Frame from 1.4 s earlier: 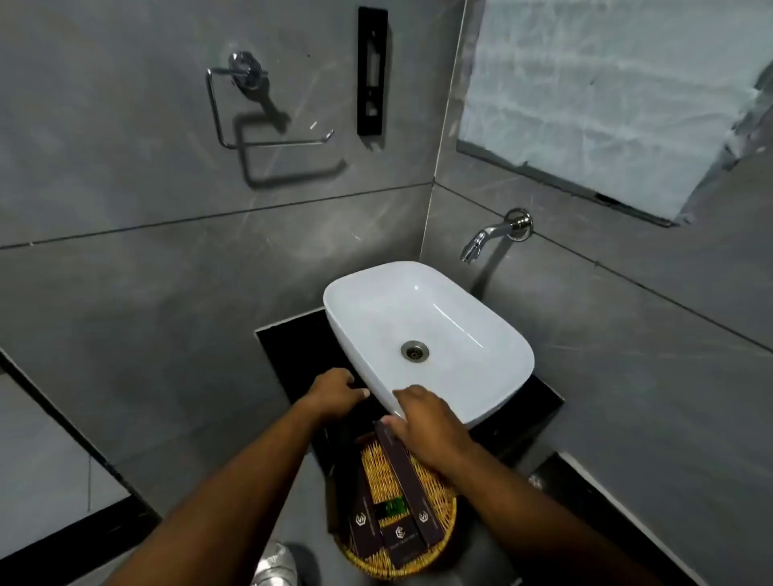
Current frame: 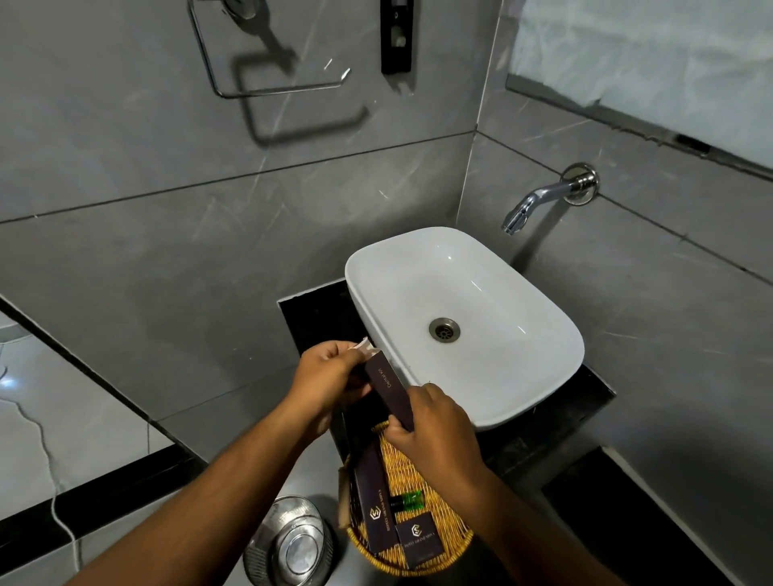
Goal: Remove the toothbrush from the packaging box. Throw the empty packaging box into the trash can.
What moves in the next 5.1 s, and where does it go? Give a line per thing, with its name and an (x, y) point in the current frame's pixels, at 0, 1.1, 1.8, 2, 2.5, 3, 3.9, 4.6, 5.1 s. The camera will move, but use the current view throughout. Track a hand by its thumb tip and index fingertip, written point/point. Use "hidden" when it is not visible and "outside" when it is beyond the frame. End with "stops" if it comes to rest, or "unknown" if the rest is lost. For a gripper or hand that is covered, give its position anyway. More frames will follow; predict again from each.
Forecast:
long dark brown packaging box: (397, 399) (371, 429) (310, 333) (302, 336) (301, 369) (263, 410) (340, 477) (360, 488) (332, 483)
white toothbrush: hidden hidden (377, 374) (373, 384) (371, 414) (405, 440) (355, 353) (373, 351) (378, 382)
small red and blue toothpaste tube: hidden hidden hidden hidden (372, 405) (427, 454) (370, 380) (391, 379) (394, 401)
left hand: (366, 350)/(370, 358) (380, 378)/(389, 375) (349, 373)/(339, 351) (350, 372)/(333, 360) (320, 374)/(327, 367) (283, 401)/(285, 397) (339, 449)/(326, 388) (361, 449)/(357, 399) (330, 445)/(326, 391)
right hand: (389, 414)/(404, 398) (384, 337)/(375, 338) (394, 384)/(381, 395) (386, 374)/(360, 385) (348, 417)/(351, 423) (415, 460)/(420, 470) (348, 386)/(348, 397) (369, 391)/(362, 392) (375, 398)/(383, 427)

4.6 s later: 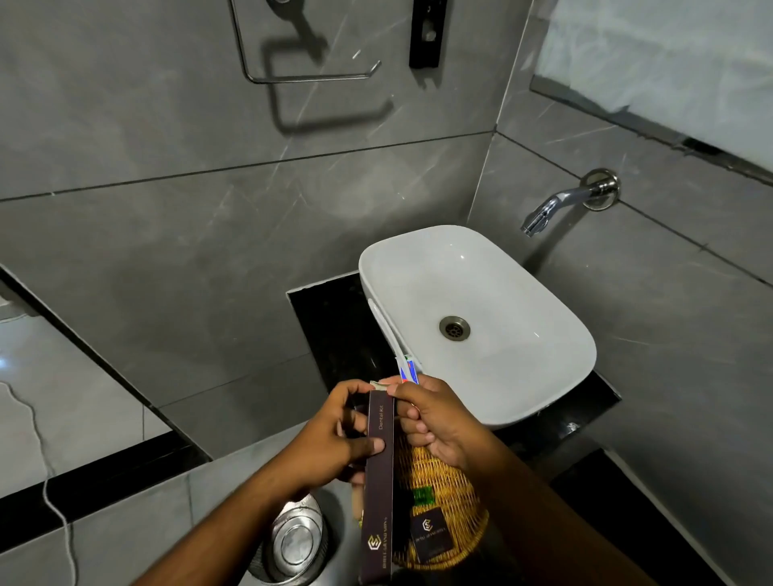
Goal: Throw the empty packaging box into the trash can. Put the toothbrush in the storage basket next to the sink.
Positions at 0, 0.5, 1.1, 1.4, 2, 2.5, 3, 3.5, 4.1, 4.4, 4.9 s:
long dark brown packaging box: (379, 481) (351, 475) (241, 473) (261, 505) (297, 513) stops
white toothbrush: (395, 346) (397, 377) (408, 435) (402, 427) (401, 420) (411, 422) (409, 437) (450, 474) (446, 486) stops
small red and blue toothpaste tube: (411, 375) (412, 397) (423, 449) (422, 443) (422, 437) (439, 453) (473, 435) (470, 450) (463, 450) (462, 455) (450, 460)
left hand: (381, 443)/(378, 393) (348, 437)/(346, 383) (230, 469)/(204, 443) (249, 497)/(232, 487) (266, 484)/(249, 474) (423, 443)/(428, 425) (409, 446)/(408, 448) (446, 465)/(446, 473) (436, 467)/(435, 476) (443, 459)/(454, 440) (441, 483)/(445, 486)
right hand: (389, 386)/(381, 386) (394, 392)/(399, 422) (414, 452)/(407, 462) (412, 443)/(421, 449) (409, 436)/(416, 445) (421, 447)/(428, 480) (466, 448)/(464, 467) (464, 451)/(467, 472) (456, 450)/(464, 469) (453, 457)/(461, 473) (451, 454)/(452, 463)

